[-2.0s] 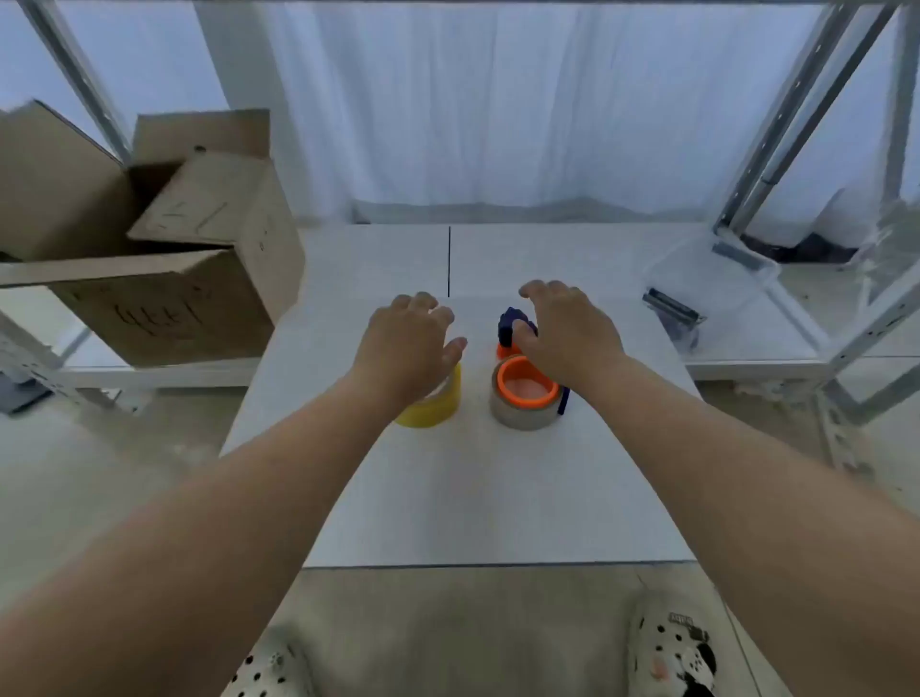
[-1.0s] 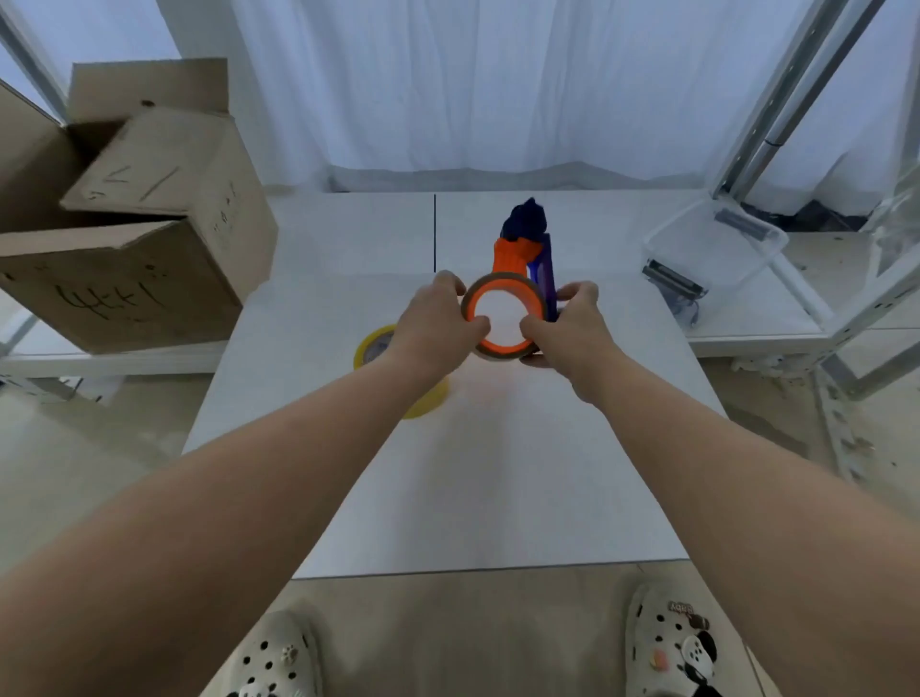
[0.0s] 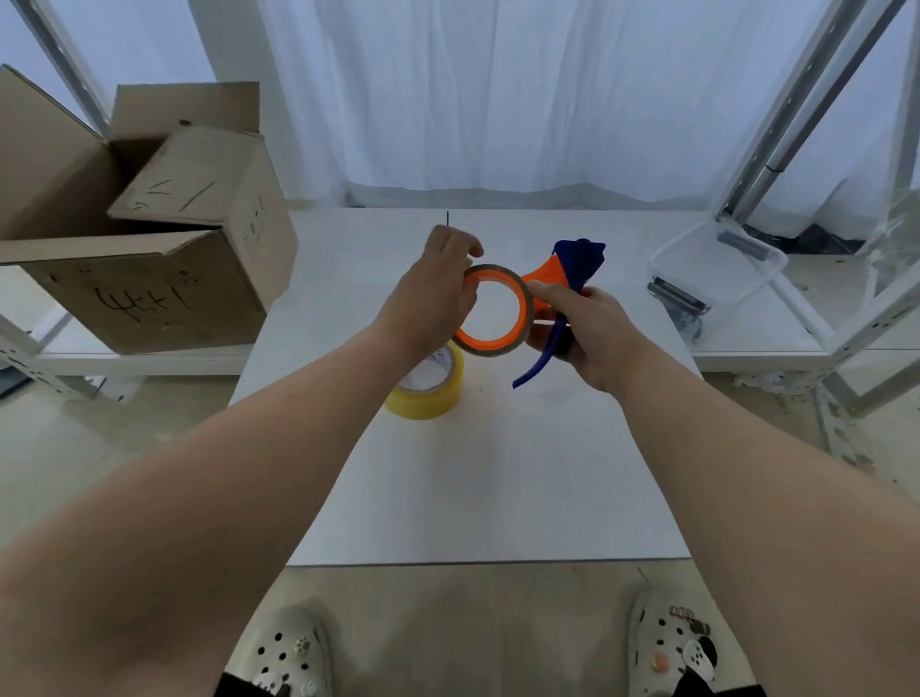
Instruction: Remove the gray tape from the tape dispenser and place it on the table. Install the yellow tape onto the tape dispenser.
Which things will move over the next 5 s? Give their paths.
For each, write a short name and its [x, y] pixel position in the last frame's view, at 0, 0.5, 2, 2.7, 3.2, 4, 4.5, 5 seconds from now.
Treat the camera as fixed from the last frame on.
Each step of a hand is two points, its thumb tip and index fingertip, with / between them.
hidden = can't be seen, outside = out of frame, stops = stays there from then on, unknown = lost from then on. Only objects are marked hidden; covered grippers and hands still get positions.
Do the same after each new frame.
orange and blue tape dispenser: [535, 299] [526, 288] [573, 356] [525, 341] [520, 335] [537, 311] [527, 286] [520, 288]
gray tape roll: [490, 309] [483, 301] [510, 311] [476, 324] stops
yellow tape roll: [424, 379] [424, 379] [424, 379] [424, 379] [420, 374] [441, 284] [485, 273] [469, 302]
left hand: [476, 276]/[477, 247] [487, 368]/[504, 251] [514, 344]/[481, 279] [450, 334]/[432, 291] [415, 357]/[385, 361] [412, 282]/[409, 248] [458, 264]/[454, 249] [453, 281]/[440, 272]
right hand: [528, 290]/[536, 292] [518, 282]/[530, 275] [580, 306]/[579, 327] [519, 276]/[535, 307] [530, 283]/[557, 290] [553, 252]/[580, 263] [548, 235]/[557, 250] [548, 233]/[563, 247]

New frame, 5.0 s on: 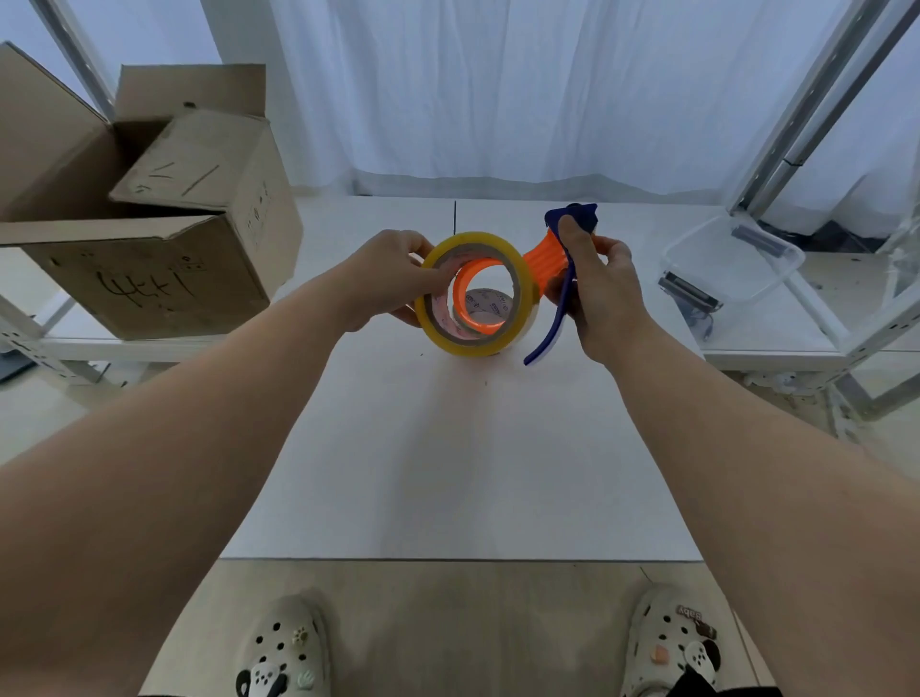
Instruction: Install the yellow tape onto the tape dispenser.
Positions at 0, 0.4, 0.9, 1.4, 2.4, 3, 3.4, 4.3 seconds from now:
orange and blue tape dispenser: [529, 280] [527, 281] [541, 261] [533, 270] [488, 349] [502, 364] stops
yellow tape roll: [476, 293] [481, 293] [500, 281] [510, 308] [455, 353] [468, 364] [469, 364] [466, 357]
left hand: [460, 271]/[447, 262] [463, 270]/[449, 262] [482, 244]/[469, 268] [501, 264]/[496, 234] [496, 316]/[478, 325] [504, 320]/[480, 334] [491, 319]/[469, 333] [495, 331]/[452, 320]
right hand: [560, 223]/[574, 238] [558, 220]/[571, 237] [584, 201]/[571, 221] [539, 232]/[536, 241] [480, 354]/[473, 302] [480, 364]/[490, 328] [493, 371]/[490, 320] [484, 362]/[491, 316]

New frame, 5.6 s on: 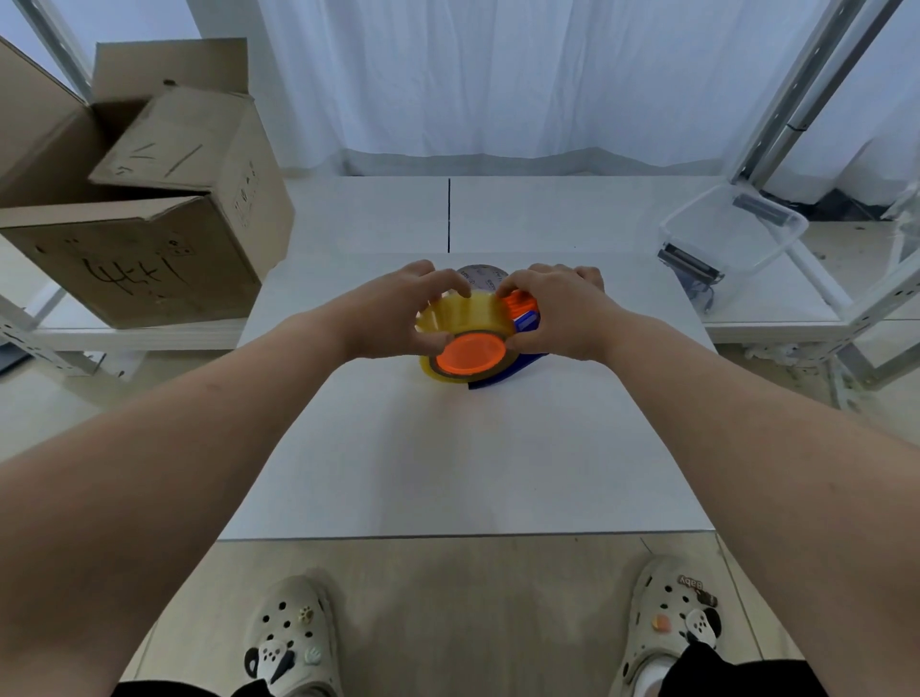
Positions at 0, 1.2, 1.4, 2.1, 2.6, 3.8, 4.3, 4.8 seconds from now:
left hand: [455, 343]/[471, 296] [443, 303]/[457, 296] [446, 297]/[440, 300] [459, 337]/[445, 307] [459, 337]/[455, 297] [462, 305]/[476, 295] [452, 296]/[442, 303] [429, 309]/[432, 310]
right hand: [503, 341]/[497, 291] [491, 340]/[470, 291] [492, 339]/[467, 291] [500, 342]/[477, 285] [495, 353]/[463, 291] [497, 345]/[491, 291] [487, 340]/[473, 286] [483, 338]/[465, 286]

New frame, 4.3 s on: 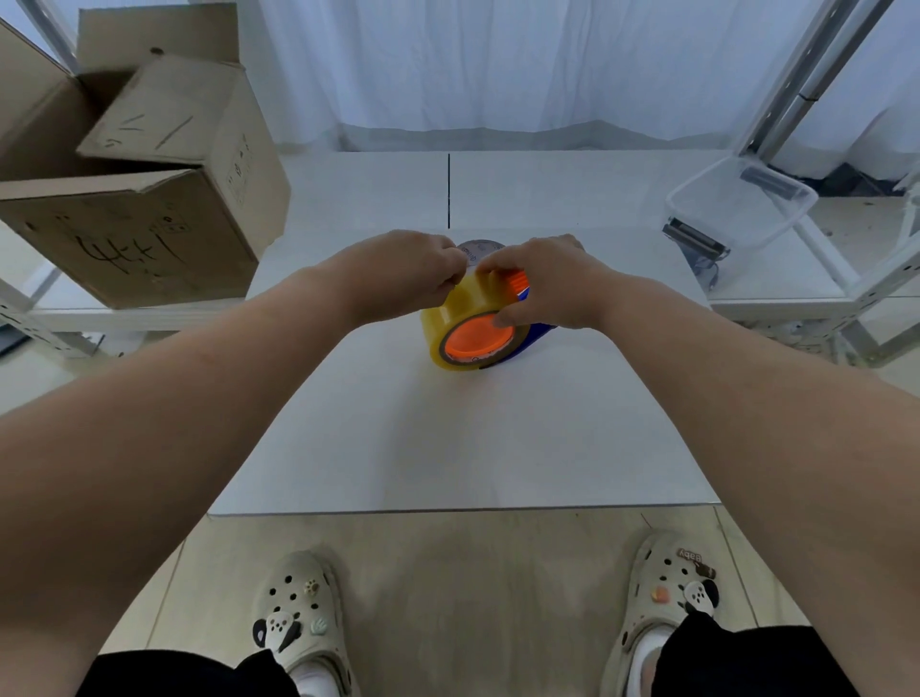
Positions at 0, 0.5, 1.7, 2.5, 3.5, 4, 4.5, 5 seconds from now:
orange and blue tape dispenser: [507, 318] [501, 316] [513, 313] [513, 311] [516, 311] [510, 319] [514, 329] [497, 362]
left hand: [453, 270]/[443, 277] [430, 283]/[432, 285] [457, 292]/[474, 283] [496, 310]/[499, 289] [498, 316]/[495, 303] [497, 326]/[490, 273] [482, 316]/[481, 267] [483, 288]/[479, 264]
right hand: [489, 314]/[475, 259] [484, 312]/[466, 260] [505, 308]/[489, 258] [514, 301]/[485, 267] [512, 303]/[493, 258] [500, 294]/[490, 277] [500, 323]/[497, 277] [477, 304]/[474, 270]

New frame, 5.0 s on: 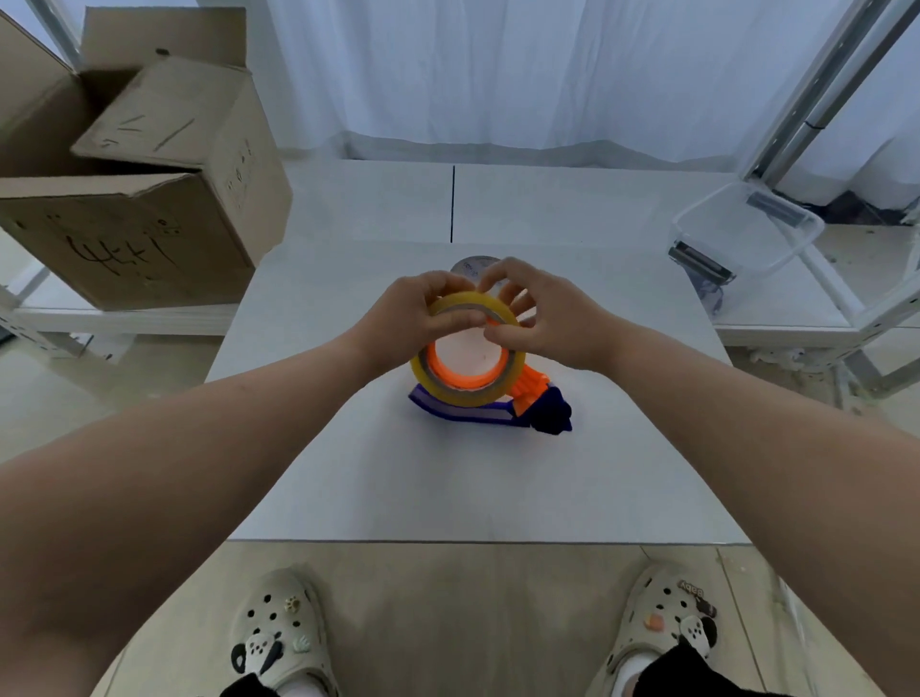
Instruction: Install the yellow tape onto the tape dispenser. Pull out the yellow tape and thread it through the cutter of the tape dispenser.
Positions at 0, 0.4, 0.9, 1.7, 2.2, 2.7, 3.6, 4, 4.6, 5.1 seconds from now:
orange and blue tape dispenser: [497, 388] [484, 381] [486, 381] [490, 393] [492, 389] [509, 365] [509, 366] [510, 367] stops
yellow tape roll: [467, 349] [453, 338] [460, 335] [464, 349] [463, 355] [483, 346] [486, 351] stops
left hand: [485, 311]/[482, 285] [464, 295]/[467, 288] [473, 297]/[473, 282] [475, 304]/[472, 287] [471, 312]/[455, 296] [488, 343]/[471, 292] [507, 354]/[488, 307] [512, 359]/[494, 313] [504, 357]/[485, 305] [516, 360]/[496, 308]
right hand: [479, 327]/[477, 291] [461, 310]/[463, 286] [467, 316]/[480, 282] [472, 320]/[486, 277] [470, 327]/[487, 301] [483, 329]/[501, 309] [525, 302]/[527, 298] [509, 329]/[523, 307] [506, 319]/[521, 323] [525, 333]/[534, 329]

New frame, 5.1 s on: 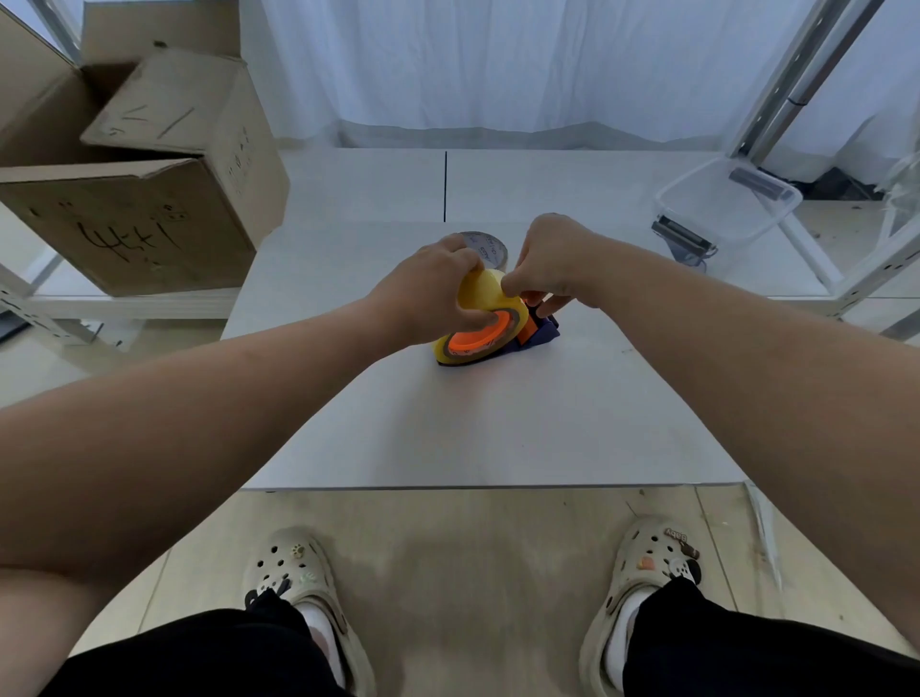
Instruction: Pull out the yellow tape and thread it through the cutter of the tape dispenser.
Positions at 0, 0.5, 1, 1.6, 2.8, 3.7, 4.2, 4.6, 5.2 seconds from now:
left hand: [501, 319]/[483, 273] [506, 324]/[489, 279] [496, 323]/[476, 276] [504, 320]/[477, 280] [498, 319]/[474, 273] [495, 279]/[504, 268] [507, 269]/[505, 275] [496, 263]/[496, 270] [513, 302]/[493, 282]
right hand: [508, 293]/[517, 290] [501, 298]/[526, 279] [497, 297]/[510, 296] [509, 293]/[523, 276] [501, 293]/[508, 293] [512, 287]/[517, 290] [518, 281]/[526, 292] [498, 289]/[509, 288] [502, 273]/[502, 275]

